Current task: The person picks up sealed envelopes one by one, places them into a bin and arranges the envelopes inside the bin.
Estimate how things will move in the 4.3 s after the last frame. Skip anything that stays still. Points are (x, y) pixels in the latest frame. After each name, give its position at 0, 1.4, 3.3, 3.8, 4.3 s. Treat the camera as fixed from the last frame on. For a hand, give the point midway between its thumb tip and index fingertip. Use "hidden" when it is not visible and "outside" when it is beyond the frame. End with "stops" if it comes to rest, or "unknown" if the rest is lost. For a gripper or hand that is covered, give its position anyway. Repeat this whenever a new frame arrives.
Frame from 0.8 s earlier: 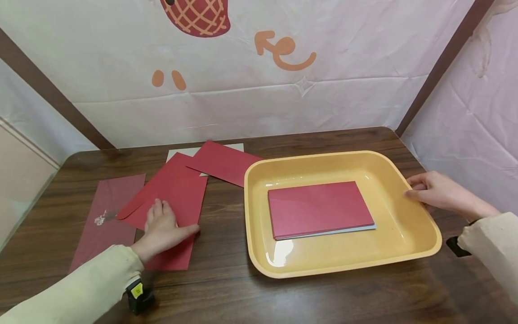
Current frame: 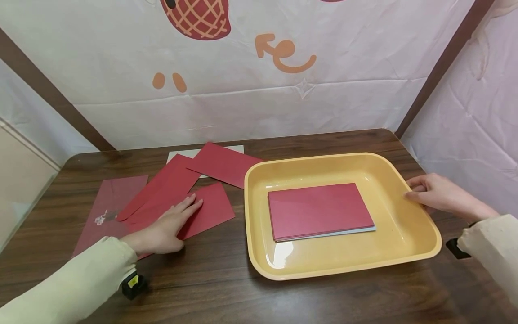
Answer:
red envelope: (183, 221) (183, 219) hidden (187, 190) hidden
left hand: (185, 221) (147, 222) unknown

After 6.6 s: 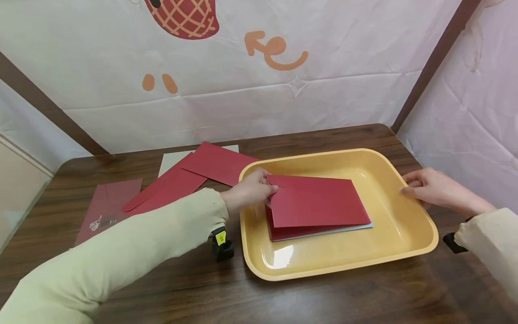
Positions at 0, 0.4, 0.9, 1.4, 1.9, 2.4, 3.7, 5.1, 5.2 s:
red envelope: (167, 189) (167, 189) (167, 189) (167, 189) (167, 189) (162, 186) (165, 190) (180, 211) (180, 211)
left hand: (265, 184) (264, 189) (257, 195) (261, 206) (245, 166) (188, 180) (151, 201) (157, 214) (157, 215)

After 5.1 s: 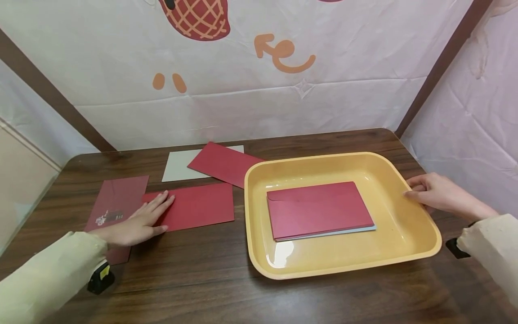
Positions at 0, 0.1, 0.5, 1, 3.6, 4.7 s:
red envelope: (187, 208) (187, 208) (187, 208) hidden (209, 190) (286, 187)

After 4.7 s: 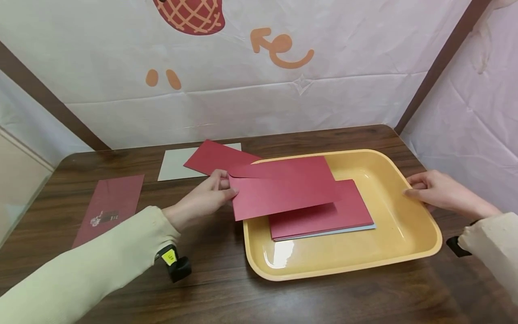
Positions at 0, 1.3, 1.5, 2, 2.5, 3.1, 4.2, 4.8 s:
red envelope: (283, 187) (319, 205) (318, 206) stops
red envelope: (223, 161) (223, 161) (223, 161) (223, 161) (223, 161) (223, 161) (225, 164) (218, 170)
left hand: (226, 185) (264, 192) (262, 194) (259, 197) (259, 200) (260, 191) (228, 191) (218, 204)

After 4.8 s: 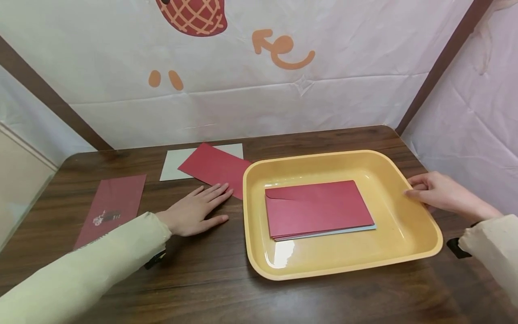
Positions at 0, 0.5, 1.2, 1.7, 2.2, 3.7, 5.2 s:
red envelope: (219, 170) (210, 179) (209, 176) (209, 177) (205, 191) (199, 199) (190, 207)
left hand: (220, 204) (206, 214) (216, 193) (210, 193) (191, 205) (176, 214) (153, 208)

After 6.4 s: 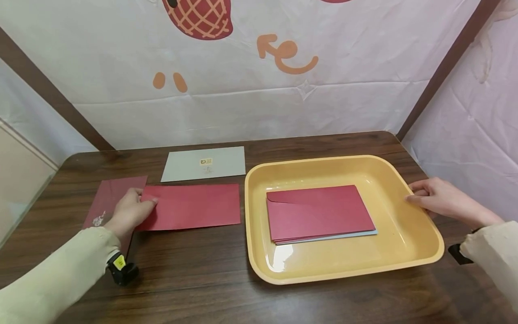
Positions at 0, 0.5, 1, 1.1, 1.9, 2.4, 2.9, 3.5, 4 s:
red envelope: (190, 207) (194, 198) (197, 188) (204, 191) (251, 191) (288, 187) (313, 198) (320, 203) (321, 207)

